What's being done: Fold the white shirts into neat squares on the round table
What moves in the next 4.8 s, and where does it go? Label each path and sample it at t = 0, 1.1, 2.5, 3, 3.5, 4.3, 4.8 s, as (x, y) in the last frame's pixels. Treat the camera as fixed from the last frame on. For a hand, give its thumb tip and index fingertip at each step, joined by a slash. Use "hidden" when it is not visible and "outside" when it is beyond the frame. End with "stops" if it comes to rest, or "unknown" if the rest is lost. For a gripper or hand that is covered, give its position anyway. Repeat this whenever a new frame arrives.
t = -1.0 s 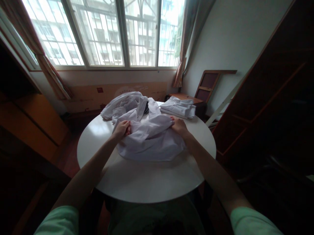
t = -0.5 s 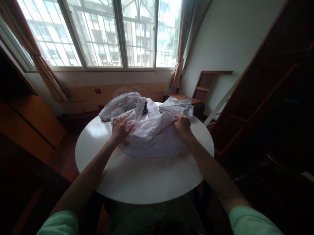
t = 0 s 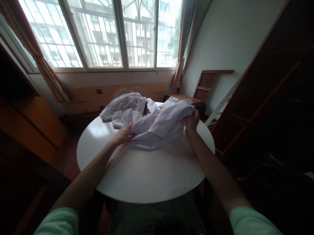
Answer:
white button-up shirt: (158, 127) (165, 156) (134, 156) (137, 156) (148, 154) (147, 143) (148, 140)
left hand: (133, 135)/(134, 125) (152, 158)/(156, 152) (82, 129)/(80, 126) (122, 133)/(122, 126) unknown
right hand: (188, 113)/(189, 109) (166, 124)/(164, 128) (157, 134)/(160, 137) (164, 141)/(162, 140) (182, 121)/(185, 127) (167, 189)/(171, 185) (185, 148)/(188, 150)

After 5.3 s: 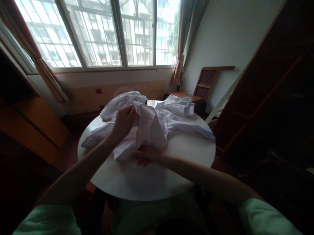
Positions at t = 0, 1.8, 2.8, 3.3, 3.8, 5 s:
white button-up shirt: (148, 131) (149, 156) (147, 158) (150, 158) stops
left hand: (141, 105)/(135, 119) (109, 130)/(113, 126) (122, 155)/(122, 152) (141, 135)/(140, 136) unknown
right hand: (133, 155)/(135, 159) (186, 134)/(184, 132) (164, 134)/(170, 135) (158, 126)/(162, 125) (140, 127)/(142, 129) (150, 120)/(149, 120)

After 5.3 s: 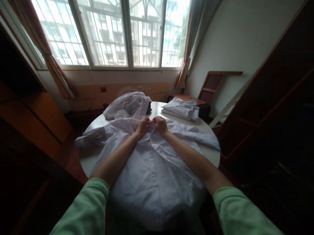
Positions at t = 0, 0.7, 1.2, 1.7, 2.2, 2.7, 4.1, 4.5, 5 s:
left hand: (149, 123)/(150, 122) (149, 122)/(151, 124) (149, 122)/(151, 124) (151, 126)/(153, 123) (150, 123)/(152, 124) (149, 122)/(151, 124) (152, 124)/(152, 124) (151, 125)/(152, 125) (144, 125)/(142, 122)
right hand: (154, 121)/(153, 122) (152, 122)/(152, 122) (153, 122)/(152, 122) (153, 122)/(151, 122) (152, 123)/(151, 123) (153, 123)/(152, 123) (155, 122)/(152, 123) (155, 123)/(153, 123) (160, 122)/(161, 116)

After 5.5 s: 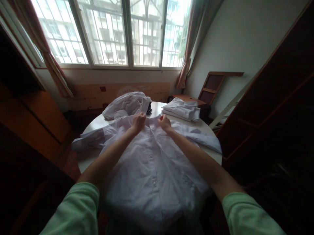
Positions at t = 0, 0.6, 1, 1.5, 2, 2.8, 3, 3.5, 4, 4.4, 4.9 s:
left hand: (144, 120)/(146, 119) (147, 126)/(148, 128) (148, 127)/(148, 128) (149, 125)/(151, 125) (150, 127)/(151, 127) stops
right hand: (158, 120)/(160, 119) (154, 126)/(154, 127) (151, 128)/(153, 129) (150, 125)/(153, 127) (150, 125)/(155, 127) (151, 130)/(152, 129) (151, 129)/(153, 128) (152, 129)/(154, 130) (152, 125)/(153, 126) stops

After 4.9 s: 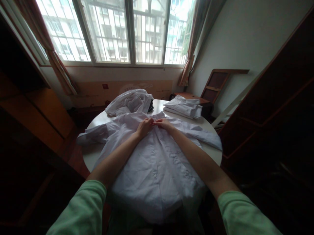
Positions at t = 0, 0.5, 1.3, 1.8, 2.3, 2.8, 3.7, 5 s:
left hand: (153, 125)/(153, 123) (153, 125)/(153, 124) (154, 127)/(156, 125) (155, 126)/(154, 126) (154, 126)/(154, 126) (152, 124)/(152, 125) (150, 124)/(152, 124) (154, 132)/(153, 127)
right hand: (152, 123)/(154, 124) (154, 123)/(155, 124) (155, 125)/(155, 125) (156, 126)/(155, 126) (156, 125)/(156, 125) (155, 125)/(156, 125) (156, 129)/(154, 127) (152, 127)/(154, 128)

